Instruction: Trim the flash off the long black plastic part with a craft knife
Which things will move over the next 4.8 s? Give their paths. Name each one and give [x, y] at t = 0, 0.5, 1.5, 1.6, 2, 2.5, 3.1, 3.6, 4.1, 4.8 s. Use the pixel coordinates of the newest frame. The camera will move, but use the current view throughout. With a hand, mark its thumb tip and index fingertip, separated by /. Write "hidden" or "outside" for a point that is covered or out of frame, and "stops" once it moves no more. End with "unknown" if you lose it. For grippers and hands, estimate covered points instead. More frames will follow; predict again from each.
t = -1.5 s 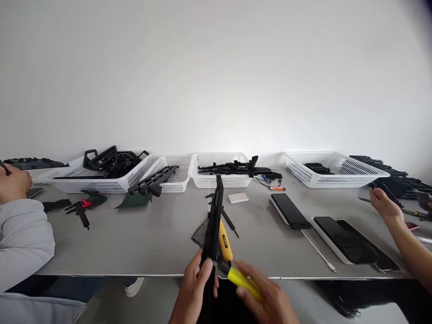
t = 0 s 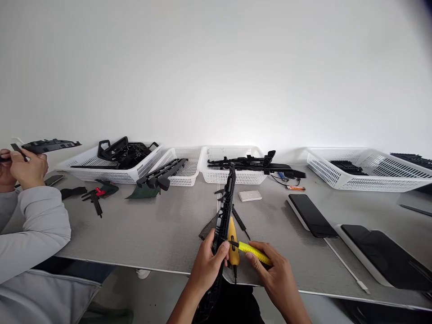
long black plastic part: [221, 234] [222, 237] [221, 236] [219, 237] [222, 238] [224, 240] stops
yellow craft knife: [250, 250] [252, 251] [250, 252] [251, 253] [256, 250] [258, 248] [260, 249] [252, 252] [256, 252] [258, 251]
left hand: [229, 238]/[229, 241] [231, 238]/[229, 244] [221, 234]/[227, 233] [220, 234]/[223, 227] [223, 235]/[229, 238] [228, 240]/[232, 241] [230, 240]/[233, 247] [229, 240]/[231, 232] [230, 241]/[232, 250] [232, 240]/[233, 251]
right hand: [247, 251]/[246, 248] [247, 251]/[247, 251] [247, 252]/[244, 250] [247, 252]/[245, 250] [250, 249]/[247, 249] [253, 246]/[250, 246] [255, 247]/[253, 245] [248, 253]/[246, 250] [254, 251]/[250, 249] [254, 251]/[251, 249]

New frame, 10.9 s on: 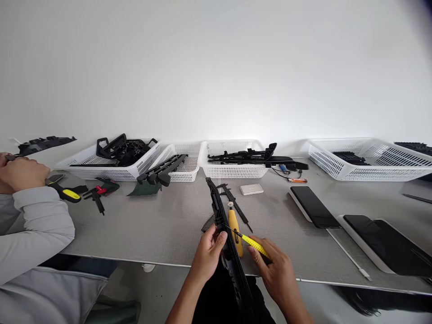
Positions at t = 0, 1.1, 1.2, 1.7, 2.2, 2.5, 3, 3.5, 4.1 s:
long black plastic part: [229, 248] [232, 250] [232, 250] [232, 251] [225, 238] [226, 237] [228, 240] stops
yellow craft knife: [252, 243] [251, 246] [253, 245] [253, 249] [256, 248] [260, 248] [259, 250] [260, 239] [258, 245]
left hand: [228, 230]/[231, 225] [232, 234]/[234, 238] [232, 233]/[234, 233] [233, 234]/[236, 232] [232, 235]/[233, 235] [230, 231]/[233, 236] [230, 234]/[234, 235] [234, 234]/[235, 246] [234, 236]/[237, 240]
right hand: [249, 247]/[245, 240] [249, 249]/[244, 243] [249, 248]/[245, 241] [249, 252]/[243, 246] [250, 250]/[244, 243] [254, 249]/[251, 247] [257, 250]/[253, 251] [261, 245]/[255, 235] [257, 247]/[254, 241]

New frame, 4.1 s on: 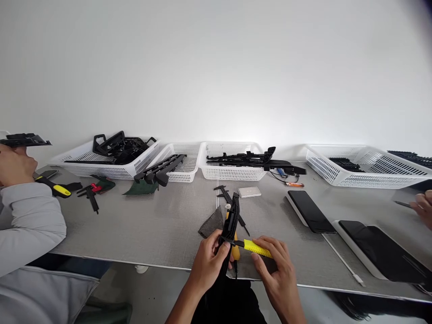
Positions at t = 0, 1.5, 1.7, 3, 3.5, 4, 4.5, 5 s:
yellow craft knife: [255, 248] [257, 250] [257, 249] [263, 247] [263, 247] [264, 246] stops
left hand: [231, 239]/[234, 243] [233, 243]/[233, 245] [234, 244]/[235, 240] [233, 239]/[234, 251] [233, 239]/[236, 247] [232, 243]/[233, 225] [234, 247]/[231, 221] [234, 250]/[232, 225]
right hand: [254, 251]/[251, 244] [252, 250]/[252, 246] [252, 250]/[252, 246] [260, 246]/[258, 242] [259, 246]/[258, 242] [261, 247]/[260, 242] stops

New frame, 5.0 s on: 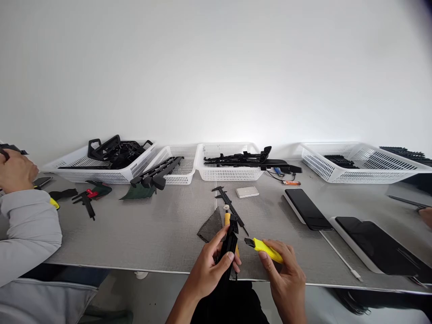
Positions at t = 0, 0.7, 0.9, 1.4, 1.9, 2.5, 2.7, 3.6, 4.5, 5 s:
left hand: [233, 251]/[230, 226] [235, 250]/[231, 230] [237, 251]/[235, 236] [236, 250]/[235, 241] [237, 251]/[236, 242] [239, 251]/[238, 241] [239, 253]/[238, 242] [239, 252]/[238, 243] [236, 248]/[235, 239] [233, 245]/[233, 235]

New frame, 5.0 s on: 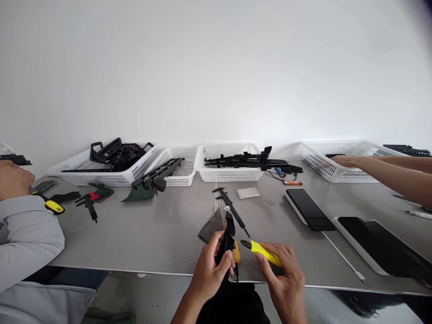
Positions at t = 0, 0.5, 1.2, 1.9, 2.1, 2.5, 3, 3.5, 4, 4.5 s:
yellow craft knife: [261, 251] [262, 249] [257, 249] [261, 243] [261, 241] [261, 247] [262, 244] [263, 241] [261, 246] [262, 243]
left hand: [234, 247]/[234, 237] [234, 246]/[235, 240] [229, 242]/[230, 232] [230, 239]/[229, 228] [229, 238]/[227, 226] [228, 238]/[227, 226] [230, 240]/[231, 229] [229, 240]/[227, 227] [229, 240]/[228, 231] [229, 244]/[227, 229]
right hand: [258, 251]/[258, 247] [258, 251]/[258, 246] [253, 245]/[254, 243] [253, 241]/[253, 244] [255, 240]/[254, 242] [254, 244]/[254, 245] [255, 242]/[254, 243] [258, 240]/[257, 240] [256, 245]/[256, 244] [256, 243]/[256, 244]

